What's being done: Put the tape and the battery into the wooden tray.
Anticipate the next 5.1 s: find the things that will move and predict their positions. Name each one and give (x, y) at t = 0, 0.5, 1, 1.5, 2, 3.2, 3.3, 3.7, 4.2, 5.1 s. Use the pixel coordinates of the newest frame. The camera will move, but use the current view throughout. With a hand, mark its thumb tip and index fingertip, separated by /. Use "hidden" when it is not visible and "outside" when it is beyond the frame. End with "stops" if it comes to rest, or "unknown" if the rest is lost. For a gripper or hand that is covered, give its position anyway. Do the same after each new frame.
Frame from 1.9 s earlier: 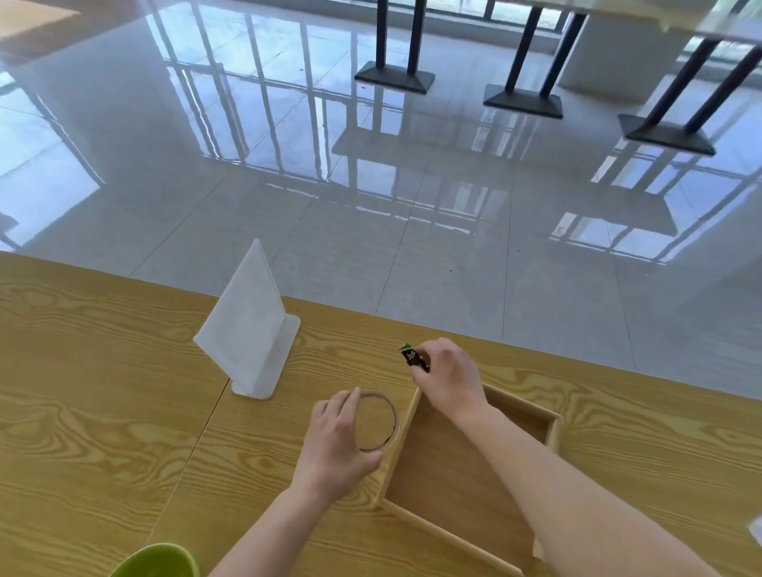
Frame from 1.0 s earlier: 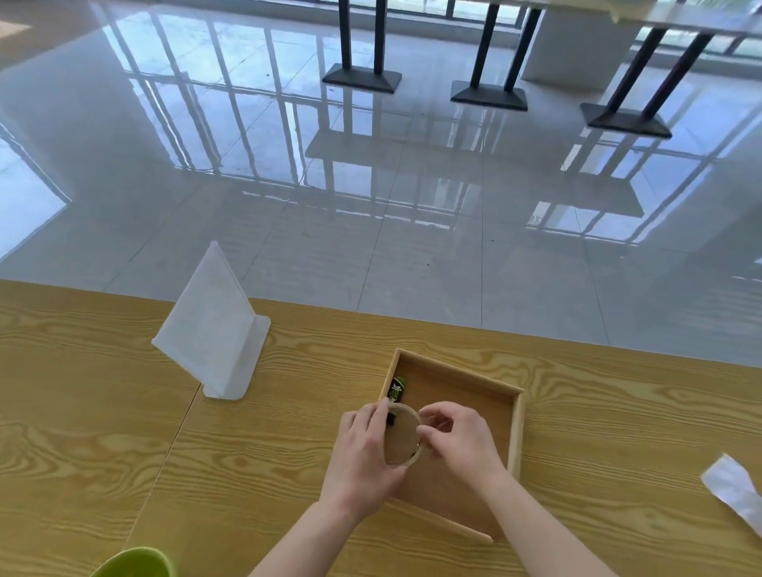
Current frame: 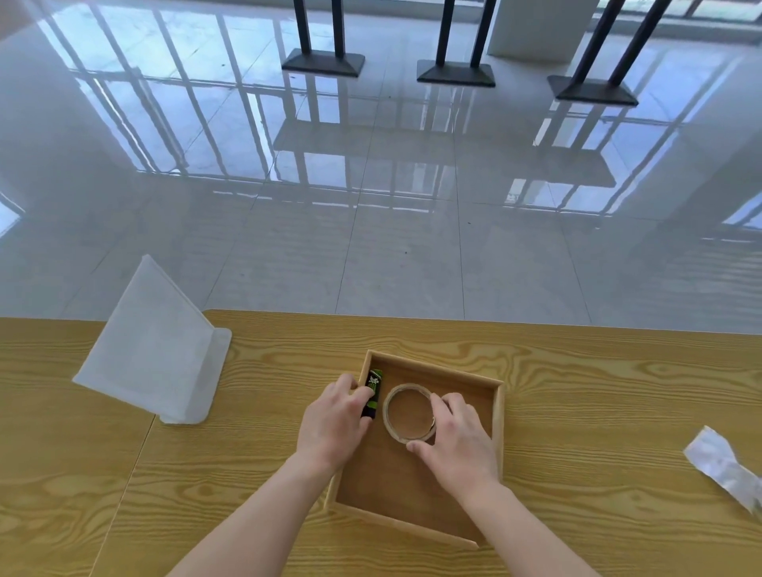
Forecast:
roll of clear tape: (410, 413) (406, 396) (258, 361) stops
black and green battery: (371, 393) (375, 384) (223, 359) stops
square wooden tray: (419, 447) (419, 447) (419, 446) (420, 446) (392, 445) (311, 398) (310, 395) (302, 389) stops
left hand: (371, 412)/(371, 386) (372, 405)/(373, 379) (353, 429)/(345, 398) (347, 440)/(348, 428) (320, 455)/(316, 436) (223, 416)/(226, 419) (222, 413)/(225, 420) (209, 412)/(213, 433) (200, 410)/(208, 423) (201, 408)/(207, 415)
right hand: (405, 438)/(432, 389) (403, 420)/(426, 383) (436, 428)/(445, 399) (489, 470)/(502, 445) (464, 460)/(470, 433) (366, 405)/(377, 388) (364, 401)/(375, 385) (352, 397)/(363, 380) (343, 399)/(356, 382) (343, 399)/(357, 384)

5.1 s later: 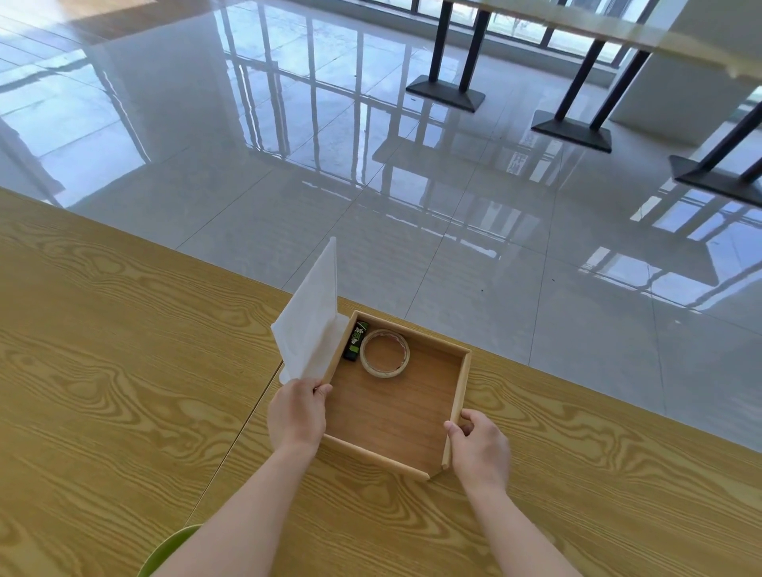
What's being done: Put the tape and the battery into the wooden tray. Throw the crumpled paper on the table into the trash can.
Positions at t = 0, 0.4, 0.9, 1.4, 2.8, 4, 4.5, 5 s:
left hand: (324, 382)/(326, 390) (324, 382)/(326, 389) (334, 417)/(333, 382) (425, 458)/(422, 395) outside outside outside outside
right hand: (451, 419)/(463, 408) (452, 419)/(463, 409) (461, 420)/(475, 414) (494, 480)/(515, 454) outside outside outside outside

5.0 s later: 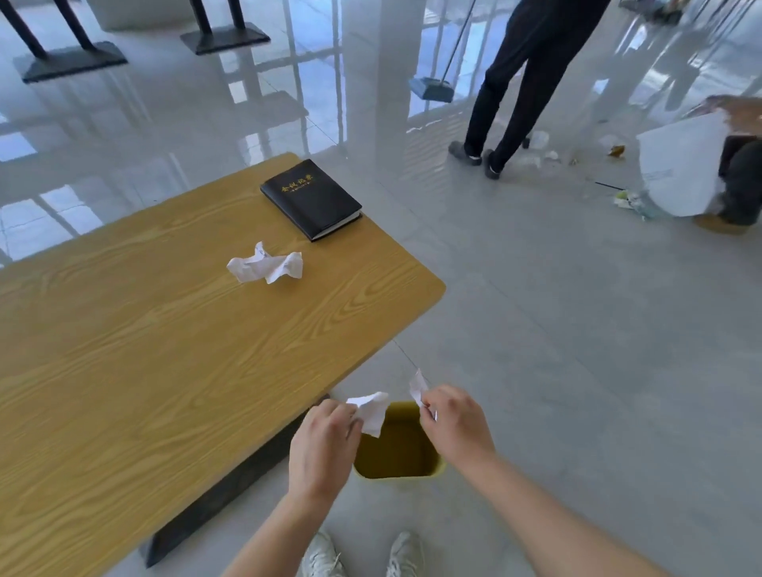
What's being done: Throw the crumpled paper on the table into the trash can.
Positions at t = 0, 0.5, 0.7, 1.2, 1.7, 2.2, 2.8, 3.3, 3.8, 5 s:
crumpled white paper: (369, 412) (371, 451) (373, 460) (383, 467) (379, 457) (381, 464) stops
small crumpled white paper scrap: (419, 389) (420, 418) (425, 425) (428, 439) (426, 434) hidden hidden hidden hidden hidden
small crumpled white paper: (286, 267) (286, 267) (286, 267) (286, 267) (286, 267) (286, 267) (286, 267) (286, 267) (286, 267) (289, 283)
left hand: (358, 422)/(360, 420) (366, 439)/(364, 440) (371, 466)/(370, 458) (388, 446)/(385, 451) (392, 446)/(385, 431) (398, 441)/(391, 423) (428, 433)/(411, 407) (336, 405)/(310, 369) (222, 351)/(205, 319) (233, 275)/(230, 285)
right hand: (428, 408)/(430, 416) (424, 428)/(425, 432) (431, 434)/(433, 441) (436, 444)/(434, 450) (424, 442)/(427, 435) (430, 435)/(431, 422) (447, 405)/(446, 381) (390, 360)/(384, 331) (295, 338)/(299, 315) (293, 279)/(287, 269)

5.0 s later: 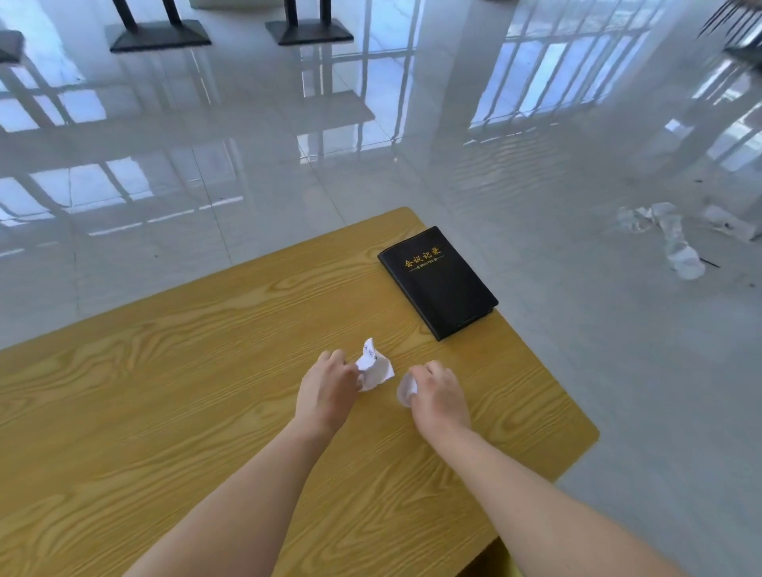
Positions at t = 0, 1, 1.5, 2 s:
crumpled white paper with pointed tip: (373, 366) (498, 468) (544, 571) (481, 572)
small crumpled white paper: (407, 388) (560, 489) outside outside
left hand: (350, 375)/(344, 386) (501, 506)/(489, 511) outside outside
right hand: (419, 393)/(411, 375) (581, 505)/(566, 475) outside/(602, 572) outside/(538, 567)

